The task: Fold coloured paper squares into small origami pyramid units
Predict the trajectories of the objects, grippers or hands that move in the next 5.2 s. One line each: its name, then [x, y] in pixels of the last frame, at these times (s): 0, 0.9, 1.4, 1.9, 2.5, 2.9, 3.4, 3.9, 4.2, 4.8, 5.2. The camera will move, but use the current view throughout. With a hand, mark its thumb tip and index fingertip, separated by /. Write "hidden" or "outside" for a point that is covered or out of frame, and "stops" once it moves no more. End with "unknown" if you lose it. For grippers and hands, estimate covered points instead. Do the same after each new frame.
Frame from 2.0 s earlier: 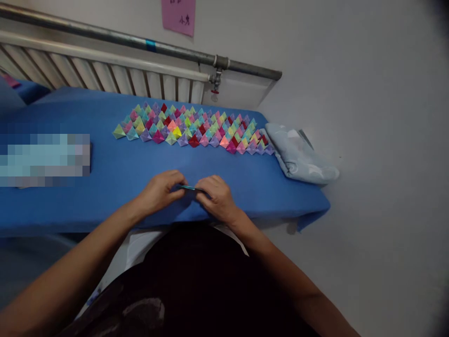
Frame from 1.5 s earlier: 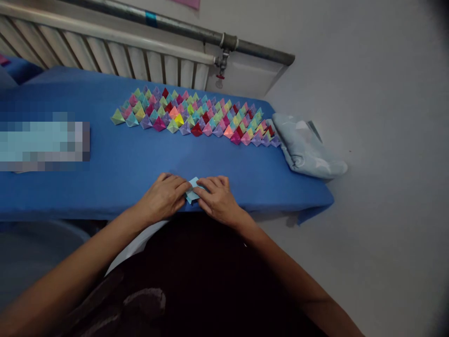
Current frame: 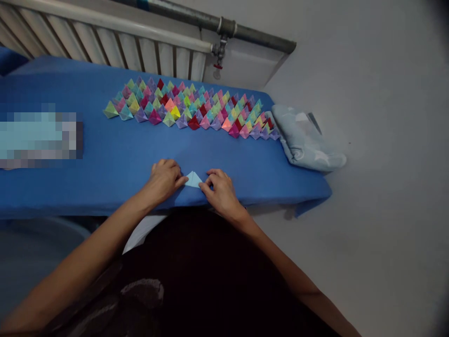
left hand: [186, 177]/[178, 181] [187, 176]/[179, 180] [180, 177]/[171, 179] [189, 178]/[195, 179] [189, 181]/[196, 179] [189, 182]/[196, 179] [190, 182]/[196, 179] [189, 183]/[195, 178] [186, 183]/[194, 174] [182, 196]/[185, 181] [178, 186]/[183, 175]
right hand: [201, 181]/[205, 188] [200, 186]/[188, 182] [201, 187]/[188, 183] [200, 186]/[189, 183] [202, 190]/[189, 185] [205, 191]/[193, 185] [192, 199]/[188, 183] stops

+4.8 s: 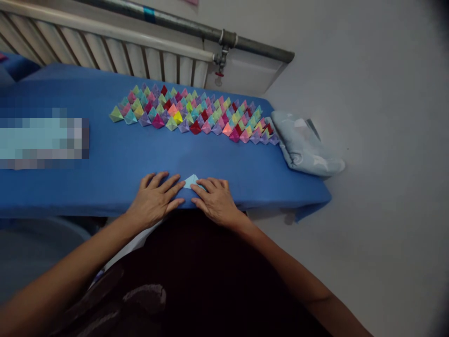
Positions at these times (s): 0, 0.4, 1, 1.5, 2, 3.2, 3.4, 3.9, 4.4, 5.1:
light blue folded origami paper: [192, 182] [192, 182] [198, 184] [198, 184] [198, 173] [203, 165] [204, 167] [207, 169] [201, 176] [204, 186]
left hand: [183, 198]/[186, 183] [179, 187]/[185, 177] [189, 184]/[197, 181] [194, 184]/[196, 182] [186, 177]/[192, 175] [199, 168]/[200, 160] [199, 168]/[201, 161] [201, 173]/[202, 166] [200, 174]/[192, 165] [202, 180]/[197, 171]
right hand: [192, 198]/[190, 186] [192, 198]/[190, 185] [208, 202]/[206, 189] [215, 195]/[211, 190] [215, 196]/[211, 191] [212, 169]/[202, 160] [216, 170]/[204, 162] [220, 171]/[205, 167] [210, 168]/[202, 165] [206, 171]/[203, 180]

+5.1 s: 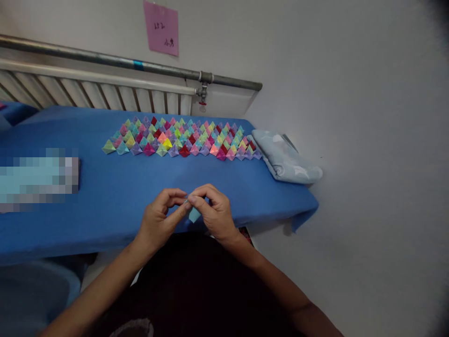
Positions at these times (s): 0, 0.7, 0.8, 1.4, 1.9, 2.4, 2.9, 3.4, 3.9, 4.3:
light blue folded origami paper: [192, 210] [185, 201] [184, 202] [178, 200] [185, 207] [190, 209] [185, 211] stops
left hand: [190, 204]/[185, 195] [186, 192]/[180, 200] [185, 190]/[180, 198] [181, 188]/[174, 196] [187, 194]/[183, 203] [191, 210]/[181, 214] [184, 212]/[176, 218] [183, 212]/[184, 214] [183, 220]/[184, 217] [182, 216]/[184, 212]
right hand: [191, 195]/[190, 203] [185, 207]/[190, 214] [182, 209]/[188, 216] [181, 207]/[185, 217] [187, 198]/[191, 206] [189, 201]/[193, 195] [188, 204]/[183, 206] [191, 208]/[184, 211] [192, 218]/[188, 213] [193, 215]/[188, 213]

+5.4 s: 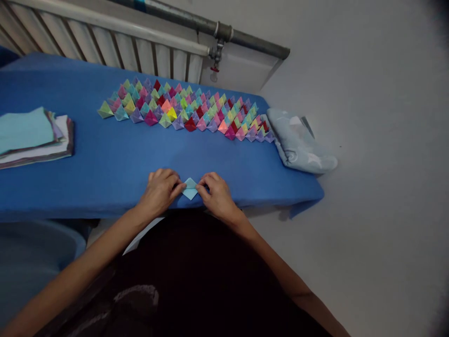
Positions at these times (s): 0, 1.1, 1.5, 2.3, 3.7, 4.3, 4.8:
light blue folded origami paper: [189, 188] [191, 189] [191, 189] [189, 189] [194, 175] [191, 178] [190, 185]
left hand: [184, 183]/[179, 187] [184, 185]/[189, 186] [176, 191]/[191, 189] [170, 195]/[183, 190] [191, 174]/[182, 170] [189, 180]/[191, 181] [185, 188]/[190, 188]
right hand: [198, 184]/[198, 189] [198, 182]/[201, 188] [194, 183]/[200, 189] [199, 185]/[202, 189] [198, 180]/[199, 182] [194, 182]/[193, 187] [194, 191]/[189, 184]

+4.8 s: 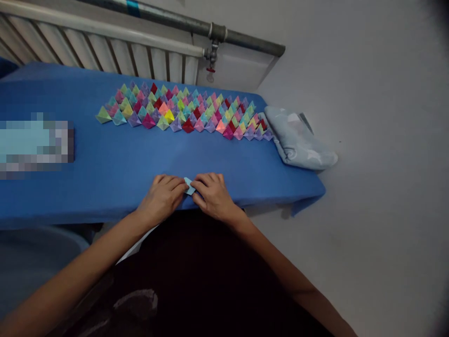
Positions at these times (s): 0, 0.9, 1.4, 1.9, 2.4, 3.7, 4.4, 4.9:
left hand: [184, 190]/[189, 189] [184, 191]/[190, 189] [184, 184]/[183, 190] [181, 181]/[180, 186] [181, 180]/[177, 186] [179, 188]/[189, 188] [173, 188]/[184, 189] [169, 192]/[184, 190]
right hand: [193, 192]/[188, 186] [195, 189]/[190, 187] [193, 184]/[193, 187] [193, 180]/[194, 185] [193, 179]/[195, 184] [194, 181]/[199, 183] [189, 182]/[189, 182] [186, 186]/[188, 181]

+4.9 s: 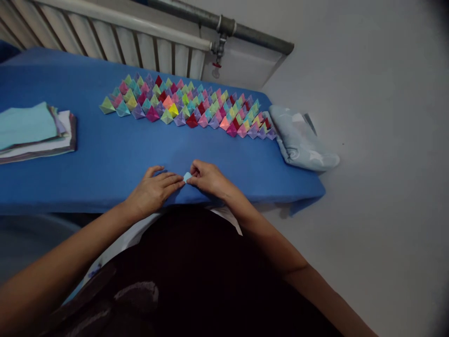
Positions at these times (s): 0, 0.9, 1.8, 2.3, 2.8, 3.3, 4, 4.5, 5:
light blue folded origami paper: [187, 178] [187, 180] [193, 179] [195, 177] [193, 170] [191, 173] [191, 162] [191, 163] [191, 166]
left hand: [171, 186]/[187, 185] [168, 189]/[181, 185] [188, 181]/[185, 182] [190, 179]/[191, 176] [191, 174]/[191, 173] [190, 173]/[190, 170] [186, 166]/[189, 158] [186, 166]/[186, 161] [191, 168]/[188, 162]
right hand: [188, 181]/[191, 177] [191, 181]/[194, 177] [201, 179]/[204, 175] [205, 173]/[209, 171] [193, 172]/[196, 166] [194, 172]/[194, 161] [194, 165]/[191, 156] [197, 166]/[190, 162] [196, 170]/[192, 164]

